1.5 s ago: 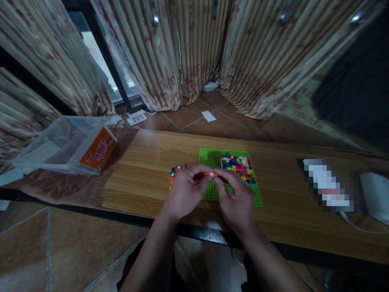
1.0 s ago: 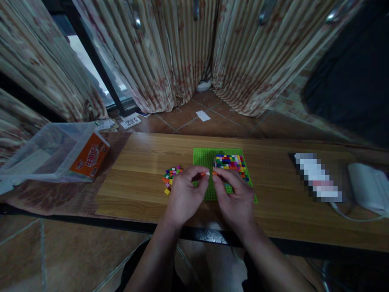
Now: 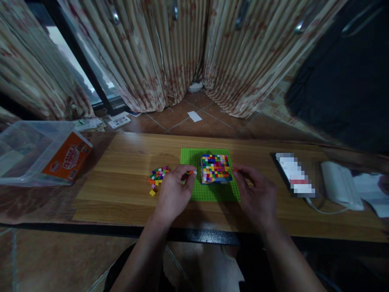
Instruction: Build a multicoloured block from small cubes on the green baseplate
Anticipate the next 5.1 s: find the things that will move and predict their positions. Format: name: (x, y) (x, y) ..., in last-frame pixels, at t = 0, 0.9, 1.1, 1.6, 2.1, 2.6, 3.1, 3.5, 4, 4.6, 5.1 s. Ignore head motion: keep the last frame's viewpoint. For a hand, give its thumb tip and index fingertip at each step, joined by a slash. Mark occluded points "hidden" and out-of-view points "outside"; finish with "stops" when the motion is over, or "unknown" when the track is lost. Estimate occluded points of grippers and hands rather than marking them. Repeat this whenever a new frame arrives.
small white cube: (195, 173) (194, 171) (193, 172) (198, 173) (206, 177) (210, 179) (222, 173) (228, 172) hidden hidden hidden
small orange cube: (191, 173) (190, 172) (190, 173) (194, 174) (202, 177) (206, 178) (203, 174) hidden hidden hidden hidden
left hand: (194, 174)/(198, 173) (192, 173)/(197, 172) (191, 173)/(196, 173) (194, 175)/(199, 173) (203, 179)/(207, 172) (205, 180)/(211, 174) (203, 177)/(207, 172) (198, 175)/(204, 173) (197, 175)/(203, 174) (197, 175)/(203, 174) (198, 177)/(202, 178)
right hand: (235, 173)/(231, 170) (223, 179)/(224, 178) (224, 179)/(226, 174) (223, 179)/(226, 174) (215, 184)/(211, 173) (212, 183)/(204, 178) (224, 178)/(218, 169) (229, 176)/(224, 172) (222, 180)/(220, 177) (222, 179)/(222, 177) (223, 178)/(224, 177)

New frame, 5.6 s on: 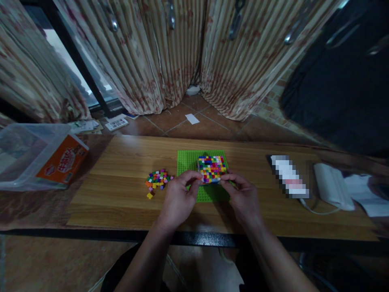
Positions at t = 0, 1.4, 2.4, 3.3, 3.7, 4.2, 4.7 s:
left hand: (200, 180)/(203, 180) (211, 188)/(209, 179) (200, 179)/(202, 178) (191, 174)/(192, 172) (138, 157)/(142, 157) (122, 161)/(125, 159) (132, 163)/(134, 160)
right hand: (221, 180)/(221, 179) (210, 191)/(206, 183) (218, 180)/(216, 179) (220, 179)/(224, 175) (182, 204)/(175, 205) (147, 204)/(149, 197) (153, 201)/(151, 202)

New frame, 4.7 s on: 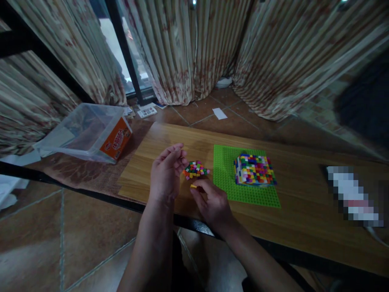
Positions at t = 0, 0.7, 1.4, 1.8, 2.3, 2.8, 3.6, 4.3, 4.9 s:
small yellow cube: (193, 187) (267, 179) (257, 179) hidden hidden hidden hidden hidden hidden
left hand: (184, 149)/(183, 146) (238, 171)/(240, 169) (243, 177)/(246, 177) (245, 177)/(246, 177) (245, 178)/(247, 178) (239, 175)/(241, 174) (201, 150)/(198, 148) (199, 152)/(197, 151) (233, 176)/(235, 173)
right hand: (193, 189)/(190, 189) (266, 184)/(261, 178) (256, 180)/(255, 176) (257, 179)/(256, 175) (257, 177)/(256, 174) (260, 179)/(259, 173) (221, 184)/(212, 177) (210, 174)/(205, 176) (253, 180)/(249, 177)

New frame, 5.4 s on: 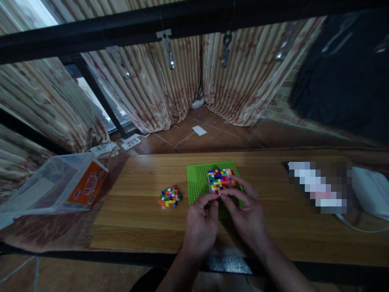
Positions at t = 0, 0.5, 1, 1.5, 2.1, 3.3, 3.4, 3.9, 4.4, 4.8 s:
multicoloured block of cubes: (222, 180) (222, 180) (222, 180) (222, 180) (221, 182) (224, 187) stops
left hand: (217, 202)/(222, 198) (217, 202)/(223, 196) (219, 205)/(226, 197) (215, 201)/(219, 195) (219, 192)/(209, 180) (216, 189)/(206, 178) (216, 190)/(206, 179) (220, 191)/(210, 178) (178, 202)/(185, 198) (178, 202)/(183, 200)
right hand: (224, 195)/(220, 194) (225, 192)/(221, 192) (223, 192)/(221, 194) (228, 187)/(230, 179) (234, 181)/(231, 174) (230, 183)/(231, 173) (230, 183)/(232, 173) stops

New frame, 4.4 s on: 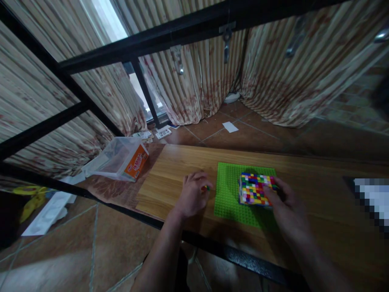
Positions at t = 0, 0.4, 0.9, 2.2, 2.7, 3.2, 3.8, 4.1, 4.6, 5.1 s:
small pale cube: hidden hidden hidden hidden hidden hidden hidden hidden (219, 185) (245, 197)
left hand: (207, 191)/(214, 189) (206, 192)/(211, 191) (241, 201)/(245, 201) (248, 199)/(248, 202) (247, 200)/(248, 203) (240, 200)/(243, 203) (205, 191)/(209, 191) (207, 187)/(211, 189) (217, 188)/(222, 189) (244, 199)/(247, 198)
right hand: (265, 184)/(269, 179) (263, 184)/(268, 179) (263, 185)/(267, 177) (252, 191)/(273, 174) (251, 193)/(268, 175) (258, 190)/(266, 175) stops

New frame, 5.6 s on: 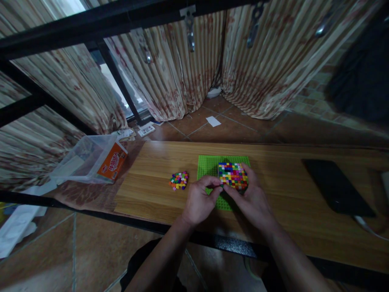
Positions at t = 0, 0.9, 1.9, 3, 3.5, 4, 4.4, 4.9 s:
multicoloured block of cubes: (233, 176) (233, 175) (234, 185) (230, 180) (234, 179) (234, 182) (240, 183) (240, 183)
left hand: (220, 188)/(222, 186) (220, 188)/(221, 180) (218, 175)/(221, 171) (227, 176)/(223, 166) (224, 173)/(227, 167) (214, 168)/(213, 161) (151, 162)/(153, 161) (143, 166)/(145, 164)
right hand: (226, 183)/(241, 164) (226, 183)/(239, 165) (247, 171)/(239, 178) (237, 172)/(236, 162) (234, 174)/(236, 163) (234, 173)/(240, 161) (196, 186)/(192, 182) (172, 189)/(175, 187)

